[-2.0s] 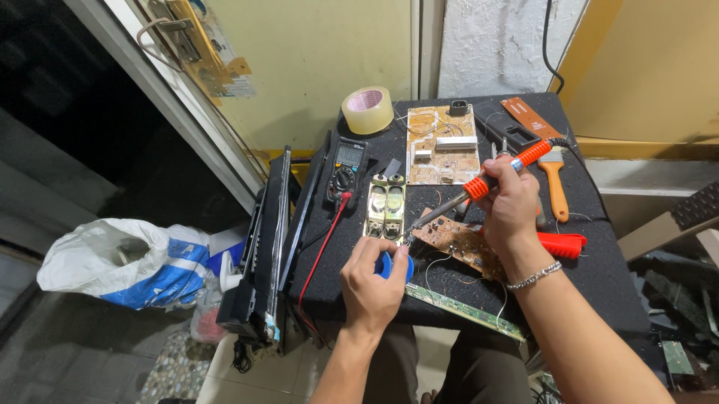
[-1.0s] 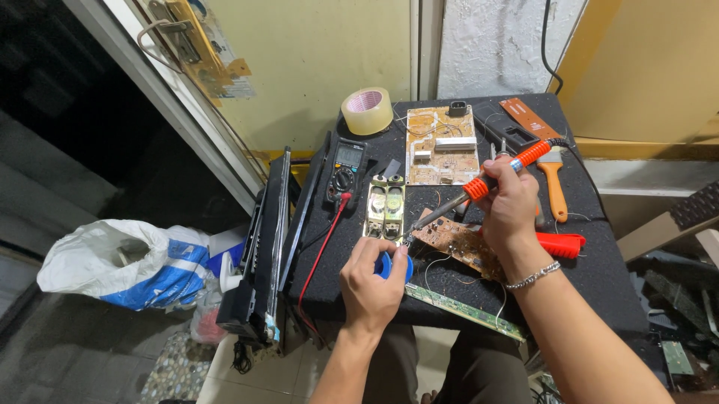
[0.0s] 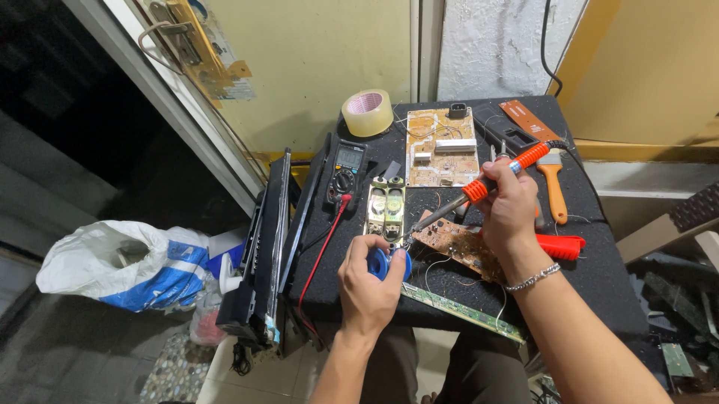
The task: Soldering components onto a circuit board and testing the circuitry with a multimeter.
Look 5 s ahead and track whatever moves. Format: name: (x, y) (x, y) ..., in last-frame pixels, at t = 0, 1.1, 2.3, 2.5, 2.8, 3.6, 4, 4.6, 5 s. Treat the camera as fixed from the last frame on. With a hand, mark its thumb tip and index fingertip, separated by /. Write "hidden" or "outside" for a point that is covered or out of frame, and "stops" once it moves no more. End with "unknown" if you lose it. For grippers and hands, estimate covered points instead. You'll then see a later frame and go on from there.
orange soldering iron: (488, 182) (488, 182) (497, 180) (498, 181) (497, 180) (510, 178) (520, 177) (536, 177) (513, 272)
blue solder spool: (389, 264) (393, 264) (307, 228) (315, 235) (338, 245) (327, 249) stops
left hand: (397, 251)/(385, 252) (399, 249)/(395, 252) (321, 223)/(306, 216) (335, 230)/(319, 219) (364, 255)/(328, 222) (401, 239)/(395, 236) (405, 241)/(401, 242) (406, 248)/(403, 247) (403, 250)/(403, 249)
right hand: (487, 166)/(502, 179) (488, 165)/(501, 178) (497, 161)/(497, 170) (497, 159)/(496, 170) (498, 161)/(499, 173) (511, 159)/(507, 177) (524, 158)/(512, 173) (548, 162)/(537, 173) (518, 275)/(521, 261)

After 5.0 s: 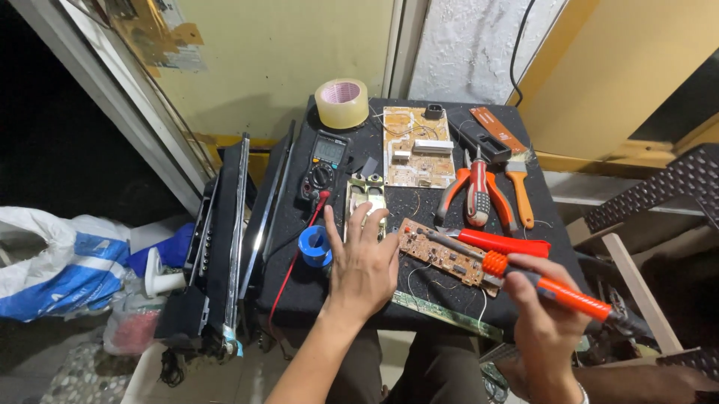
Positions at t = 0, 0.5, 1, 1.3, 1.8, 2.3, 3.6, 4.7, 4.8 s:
orange soldering iron: (509, 270) (498, 280) (490, 281) (487, 282) (494, 286) (491, 283) (492, 284) (557, 252) (559, 253)
right hand: (515, 274)/(516, 260) (501, 282)/(502, 268) (494, 283)/(494, 270) (490, 285)/(490, 271) (498, 288)/(501, 274) (494, 285)/(495, 271) (496, 287)/(497, 274) (573, 250)/(562, 244) (576, 252)/(563, 245)

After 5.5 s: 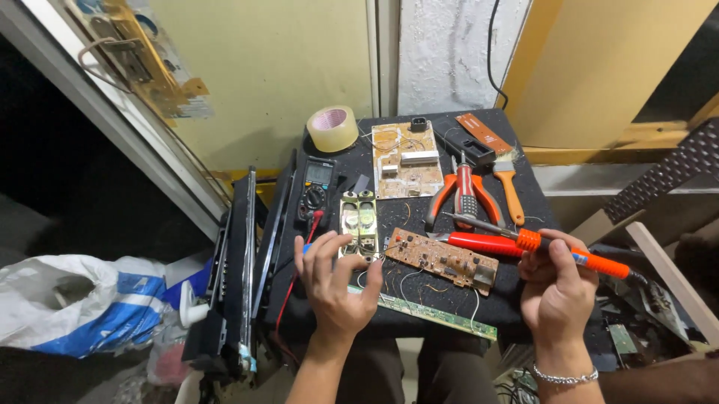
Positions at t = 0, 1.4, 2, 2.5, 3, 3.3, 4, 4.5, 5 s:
orange soldering iron: (543, 245) (539, 245) (541, 246) (542, 247) (535, 246) (536, 245) (494, 212) (459, 213) (454, 221)
left hand: (374, 261)/(364, 268) (340, 252)/(336, 250) (379, 259)/(375, 255) (370, 248)/(368, 237) (363, 253)/(361, 258) (371, 255)/(368, 258) (364, 256)/(360, 262) stops
right hand: (556, 241)/(544, 237) (553, 241)/(542, 236) (554, 243)/(544, 237) (556, 244)/(545, 237) (549, 243)/(539, 237) (551, 244)/(539, 237) (506, 206)/(495, 204) (469, 208)/(457, 204) (461, 217)/(451, 212)

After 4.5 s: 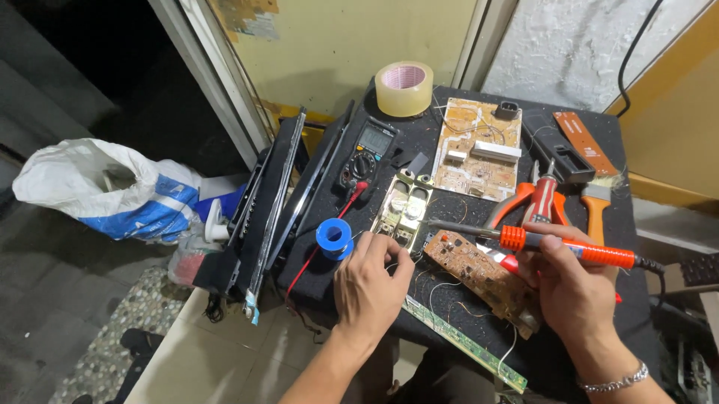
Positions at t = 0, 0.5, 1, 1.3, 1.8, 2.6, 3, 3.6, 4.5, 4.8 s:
orange soldering iron: (530, 240) (519, 246) (511, 252) (510, 253) (508, 257) (508, 258) (513, 256) (509, 257) (542, 242) (547, 242)
right hand: (546, 239)/(531, 228) (530, 245)/(518, 234) (519, 250)/(511, 241) (516, 252)/(509, 242) (513, 255)/(507, 247) (514, 256)/(504, 247) (521, 255)/(511, 245) (516, 256)/(507, 246) (562, 244)/(546, 233) (566, 243)/(551, 233)

